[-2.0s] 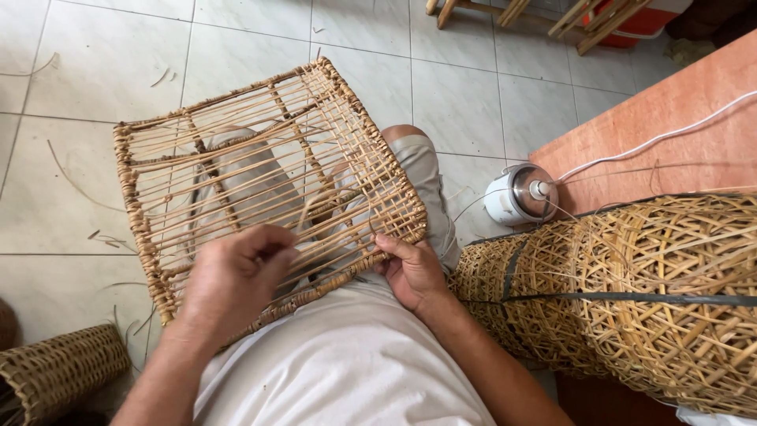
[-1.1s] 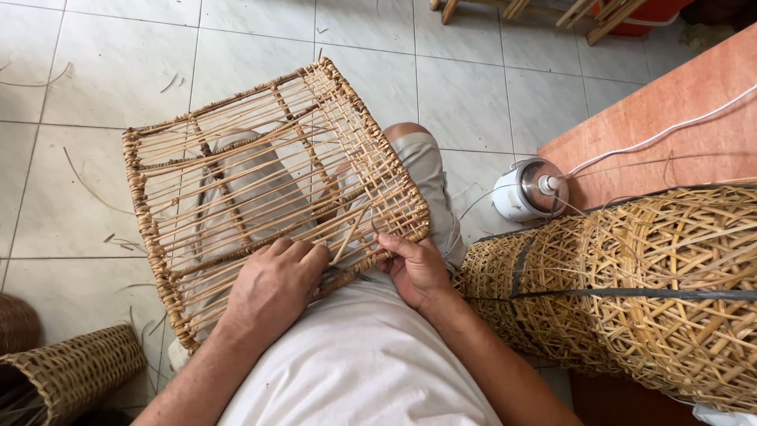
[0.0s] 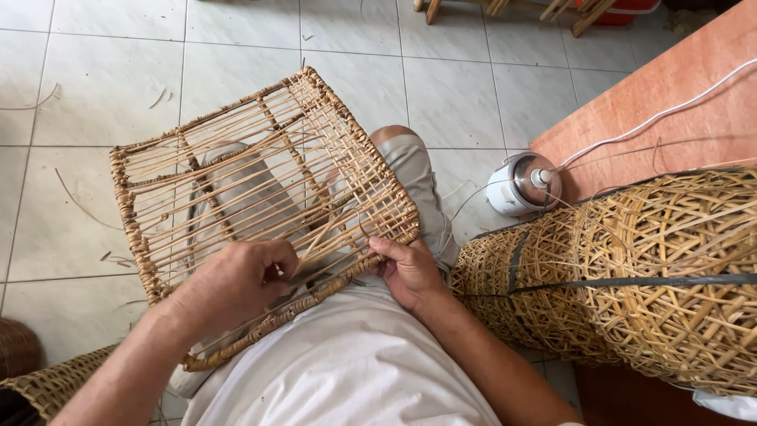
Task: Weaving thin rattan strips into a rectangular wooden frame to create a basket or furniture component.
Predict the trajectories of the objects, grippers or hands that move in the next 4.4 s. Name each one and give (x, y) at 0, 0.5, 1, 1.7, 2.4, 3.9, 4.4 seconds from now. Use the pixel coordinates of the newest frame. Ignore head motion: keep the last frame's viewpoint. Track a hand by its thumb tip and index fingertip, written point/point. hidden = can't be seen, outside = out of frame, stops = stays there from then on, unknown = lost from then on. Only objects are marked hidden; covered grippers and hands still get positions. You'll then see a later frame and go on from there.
thin rattan strip: (319, 237) (299, 231) (311, 247) (258, 236) (278, 188) (288, 211) (279, 212)
left hand: (286, 294)/(283, 281) (276, 289)/(279, 263) (269, 288)/(284, 273) (143, 223)/(170, 225) (339, 259)/(337, 248) (286, 268)/(289, 255) (277, 271)/(268, 261)

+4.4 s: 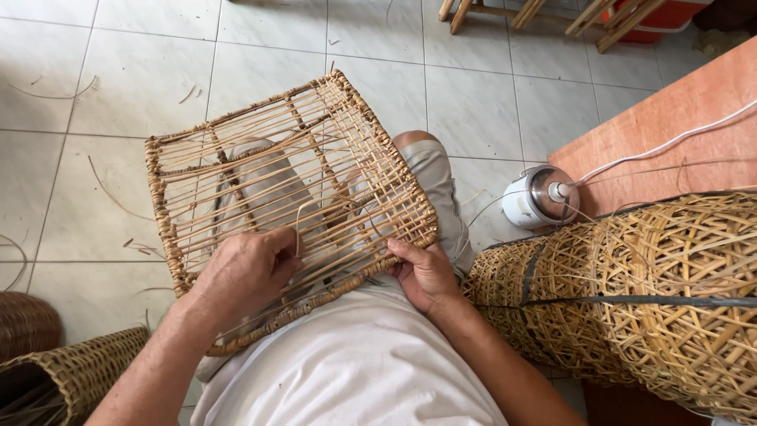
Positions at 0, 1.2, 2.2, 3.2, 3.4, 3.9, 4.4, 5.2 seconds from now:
rectangular woven rattan frame: (284, 208) (285, 212) (281, 207) (278, 202) (281, 201) (276, 203) (276, 201) (264, 197)
thin rattan strip: (303, 209) (303, 217) (291, 192) (332, 206) (321, 196) (341, 204) (350, 190) (338, 189)
left hand: (297, 267)/(288, 257) (263, 265)/(281, 258) (354, 228)/(355, 222) (301, 187)/(300, 187) (270, 172)/(264, 167) (317, 216)/(315, 206) (312, 217)/(304, 209) (303, 216)/(296, 213)
right hand: (391, 242)/(397, 232) (387, 243)/(395, 236) (411, 252)/(435, 262) (385, 226)/(374, 222) (386, 223)/(374, 224) (352, 231)/(358, 224) (425, 185)/(417, 176) (405, 194)/(391, 197)

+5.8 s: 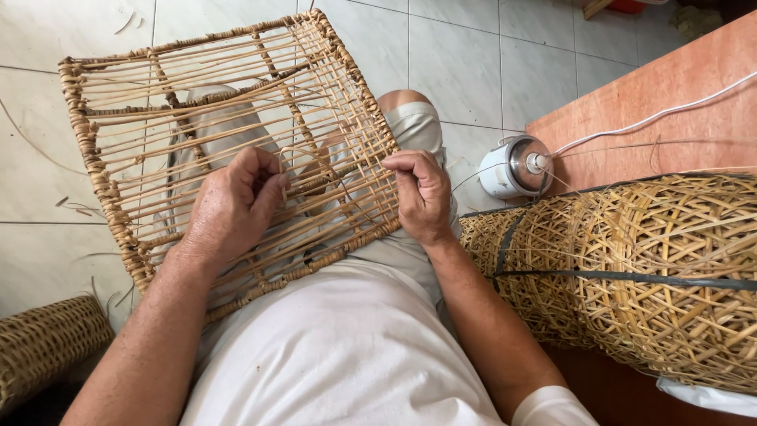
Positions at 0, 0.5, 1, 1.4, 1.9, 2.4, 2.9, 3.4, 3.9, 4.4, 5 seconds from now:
rectangular woven rattan frame: (234, 159) (232, 158) (236, 152) (229, 149) (226, 144) (217, 130) (220, 135) (234, 135) (244, 134) (227, 129) (232, 135)
thin rattan strip: (319, 160) (316, 162) (313, 234) (310, 243) (318, 264) (310, 254) (308, 248) (280, 239) (295, 177) (286, 174) (268, 180)
left hand: (283, 184)/(276, 179) (288, 190)/(279, 181) (282, 270)/(279, 260) (278, 274)/(279, 264) (282, 286)/(274, 272) (270, 274)/(267, 259) (273, 279)/(271, 262) (225, 270)/(223, 264) (232, 235)/(211, 208) (337, 256)/(352, 218) (326, 260)/(346, 202)
right hand: (396, 162)/(382, 166) (400, 160)/(387, 161) (394, 165)/(391, 119) (401, 186)/(398, 124) (422, 218)/(407, 135) (435, 228)/(425, 136) (426, 225)/(411, 131) (420, 225)/(407, 141) stops

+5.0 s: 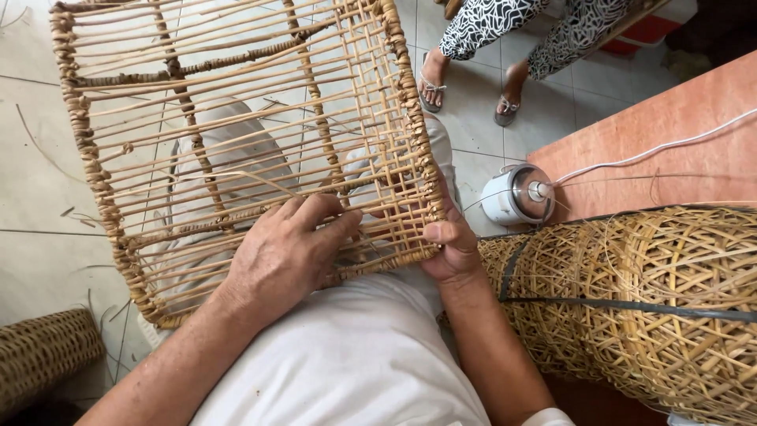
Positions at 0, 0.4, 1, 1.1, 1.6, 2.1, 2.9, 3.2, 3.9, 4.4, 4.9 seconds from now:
rectangular woven rattan frame: (248, 142) (250, 144) (258, 145) (258, 147) (259, 145) (256, 146) (258, 146) (261, 146) (269, 143) (275, 149) (280, 152)
thin rattan strip: (282, 189) (280, 186) (277, 185) (281, 180) (271, 185) (267, 182) (267, 174) (322, 205) (324, 206) (302, 204) (278, 178)
left hand: (333, 273)/(358, 215) (342, 244)/(356, 215) (333, 250)/(358, 219) (329, 241)/(354, 217) (331, 225)/(337, 219) (333, 216)/(336, 216) (329, 208)/(331, 205) (303, 193)/(302, 190) (284, 186)/(287, 183) (220, 184)/(221, 185) (259, 217)/(256, 205)
right hand: (431, 238)/(423, 160) (430, 238)/(422, 160) (427, 233)/(417, 158) (426, 232)/(413, 159) (424, 222)/(421, 156) (424, 221)/(421, 153) (426, 220)/(423, 154) (426, 223)/(421, 159) (432, 231)/(415, 179) stops

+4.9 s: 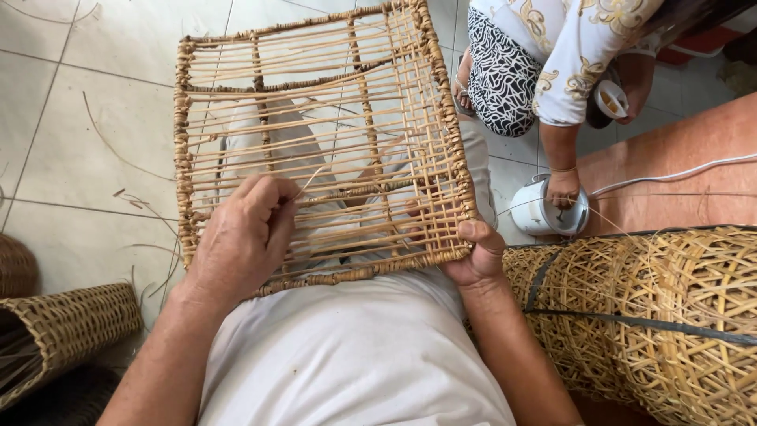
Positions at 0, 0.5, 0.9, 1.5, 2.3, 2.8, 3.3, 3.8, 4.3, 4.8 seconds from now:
rectangular woven rattan frame: (317, 151) (326, 161) (321, 167) (325, 170) (330, 170) (327, 174) (324, 176) (325, 174) (319, 171) (316, 173)
thin rattan strip: (317, 174) (324, 187) (325, 190) (331, 201) (325, 196) (320, 210) (324, 218) (327, 209) (351, 176) (412, 147)
left hand: (298, 210)/(296, 198) (297, 217)/(293, 215) (298, 214)/(293, 203) (304, 212)/(301, 205) (305, 214)/(310, 196) (307, 217)/(310, 199) (307, 233)/(310, 210) (305, 208)/(301, 203) (344, 152)/(329, 155) (360, 234)/(358, 222)
right hand: (462, 233)/(444, 182) (460, 230)/(448, 184) (454, 211)/(470, 161) (362, 210)/(363, 218) (338, 193)/(336, 217) (339, 220)/(329, 220) (337, 234)/(338, 229) (343, 220)/(344, 217) (349, 194)/(358, 212) (391, 163)/(404, 174)

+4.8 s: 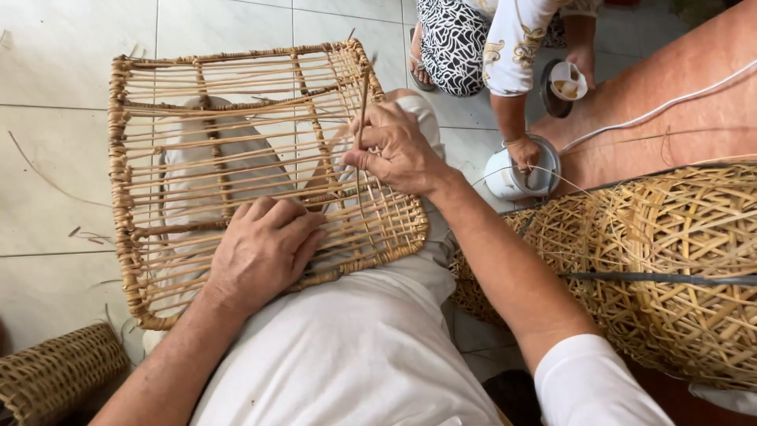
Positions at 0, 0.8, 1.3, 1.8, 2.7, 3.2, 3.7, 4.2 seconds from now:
rectangular woven rattan frame: (263, 180) (244, 182) (245, 182) (245, 179) (231, 164) (227, 142) (223, 143) (216, 153)
thin rattan strip: (361, 133) (372, 124) (361, 122) (363, 125) (344, 121) (342, 112) (342, 110) (329, 114)
left hand: (322, 232)/(319, 221) (334, 215)/(332, 215) (335, 216)/(332, 208) (339, 216)/(327, 218) (336, 212)/(324, 214) (352, 195)/(348, 195) (349, 216)/(359, 191) (348, 217)/(358, 200)
right hand: (342, 154)/(359, 162) (342, 152)/(351, 169) (342, 152)/(357, 170) (343, 146)/(357, 167) (328, 136)/(356, 158) (328, 125)/(351, 147) (332, 129)/(342, 135) (323, 129)/(335, 136)

